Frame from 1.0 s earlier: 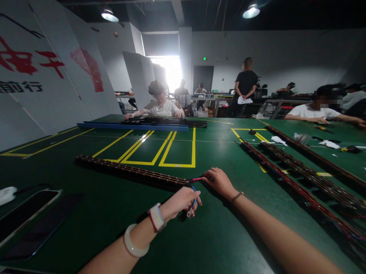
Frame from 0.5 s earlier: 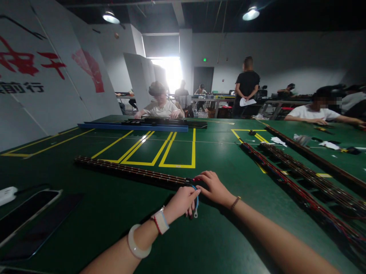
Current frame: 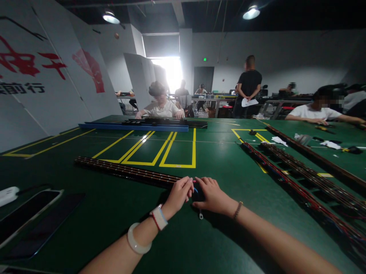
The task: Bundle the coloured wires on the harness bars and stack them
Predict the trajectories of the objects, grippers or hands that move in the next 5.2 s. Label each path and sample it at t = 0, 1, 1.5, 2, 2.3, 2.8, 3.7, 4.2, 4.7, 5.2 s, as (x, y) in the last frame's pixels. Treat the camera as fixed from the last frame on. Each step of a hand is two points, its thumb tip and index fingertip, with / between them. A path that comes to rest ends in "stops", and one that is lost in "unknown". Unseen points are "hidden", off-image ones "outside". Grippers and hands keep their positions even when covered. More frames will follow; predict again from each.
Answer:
left hand: (193, 179)/(192, 190) (192, 179)/(197, 190) (202, 186)/(208, 195) (200, 181)/(203, 186) (201, 183)/(202, 188) (201, 184)/(202, 190) (204, 184)/(208, 191) (207, 186)/(205, 199) (208, 186)/(206, 207) (204, 183)/(205, 201)
right hand: (194, 207)/(194, 180) (204, 186)/(200, 187) (202, 191)/(201, 191) (200, 194)/(198, 189) (200, 192)/(205, 190) (203, 196)/(207, 196) (206, 176)/(208, 177) (206, 176)/(208, 176) (204, 183)/(200, 174) (202, 190)/(202, 184)

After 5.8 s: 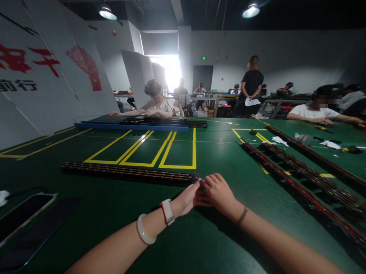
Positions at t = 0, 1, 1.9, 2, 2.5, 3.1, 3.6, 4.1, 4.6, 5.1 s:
left hand: (201, 180)/(209, 189) (204, 184)/(205, 193) (203, 182)/(208, 193) (203, 183)/(208, 193) (204, 184)/(206, 194) (209, 187)/(204, 207) (203, 183)/(204, 202) (202, 180)/(211, 198) (200, 180)/(204, 187) (202, 183)/(202, 188)
right hand: (204, 188)/(203, 187) (201, 198)/(207, 197) (211, 174)/(214, 177) (210, 175)/(212, 177) (208, 179)/(206, 177) (208, 180)/(205, 177) (201, 197)/(200, 181) (205, 184)/(200, 182) (203, 189)/(201, 185) (200, 191)/(204, 191)

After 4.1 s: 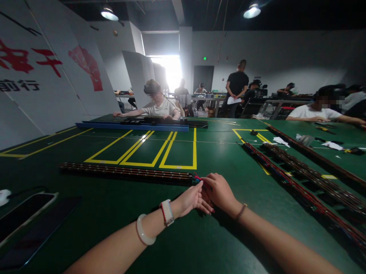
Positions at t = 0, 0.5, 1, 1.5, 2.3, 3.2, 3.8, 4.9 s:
left hand: (203, 181)/(211, 199) (201, 181)/(205, 187) (202, 183)/(203, 189) (203, 182)/(209, 192) (205, 182)/(207, 192) (207, 185)/(203, 201) (204, 182)/(206, 198) (202, 181)/(203, 190)
right hand: (205, 184)/(200, 182) (204, 190)/(201, 186) (200, 192)/(205, 191) (208, 184)/(213, 189) (207, 179)/(211, 182) (203, 186)/(201, 179) (203, 186)/(202, 185) (200, 192)/(201, 192)

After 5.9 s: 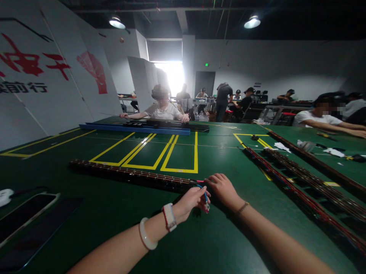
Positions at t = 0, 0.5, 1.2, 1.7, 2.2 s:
dark harness bar with brown wires: (134, 176) (135, 176) (134, 177) (134, 177) (138, 166)
left hand: (208, 186)/(209, 196) (210, 192)/(207, 202) (216, 206)/(205, 220) (220, 231)/(211, 234) (217, 223)/(209, 228)
right hand: (210, 186)/(205, 182) (209, 187)/(204, 184) (208, 185)/(203, 180) (186, 193)/(190, 184) (194, 162)/(198, 160)

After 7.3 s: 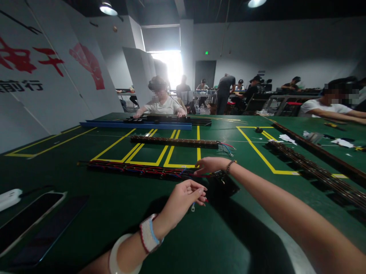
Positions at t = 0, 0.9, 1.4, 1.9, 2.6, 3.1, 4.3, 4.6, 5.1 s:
left hand: (206, 189)/(205, 189) (194, 192)/(194, 192) (201, 182)/(204, 186) (205, 176)/(208, 178) (206, 181)/(207, 185) (207, 183)/(207, 188) (202, 182)/(207, 187) (204, 183)/(209, 183) (203, 181)/(208, 187)
right hand: (194, 174)/(196, 170) (199, 181)/(201, 178) (200, 178)/(202, 176) (203, 185)/(203, 185) (209, 175)/(208, 175) (205, 166)/(208, 165) (189, 159)/(192, 162) (180, 168)/(182, 168) (209, 173)/(205, 169)

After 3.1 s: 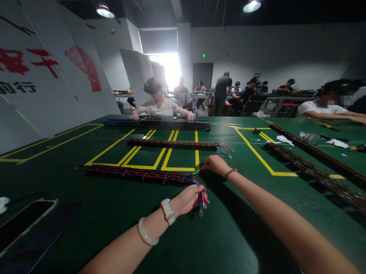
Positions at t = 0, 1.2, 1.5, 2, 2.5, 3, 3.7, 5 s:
left hand: (206, 187)/(205, 192) (201, 185)/(205, 190) (203, 187)/(208, 187) (202, 184)/(207, 191) (201, 185)/(202, 193) (202, 189)/(194, 199) (203, 192)/(198, 198) (204, 184)/(207, 188)
right hand: (204, 168)/(206, 167) (187, 162)/(190, 165) (178, 171)/(180, 171) (207, 176)/(203, 172) (210, 176)/(204, 173) (209, 175)/(204, 170) (200, 172)/(196, 164) (207, 183)/(208, 184)

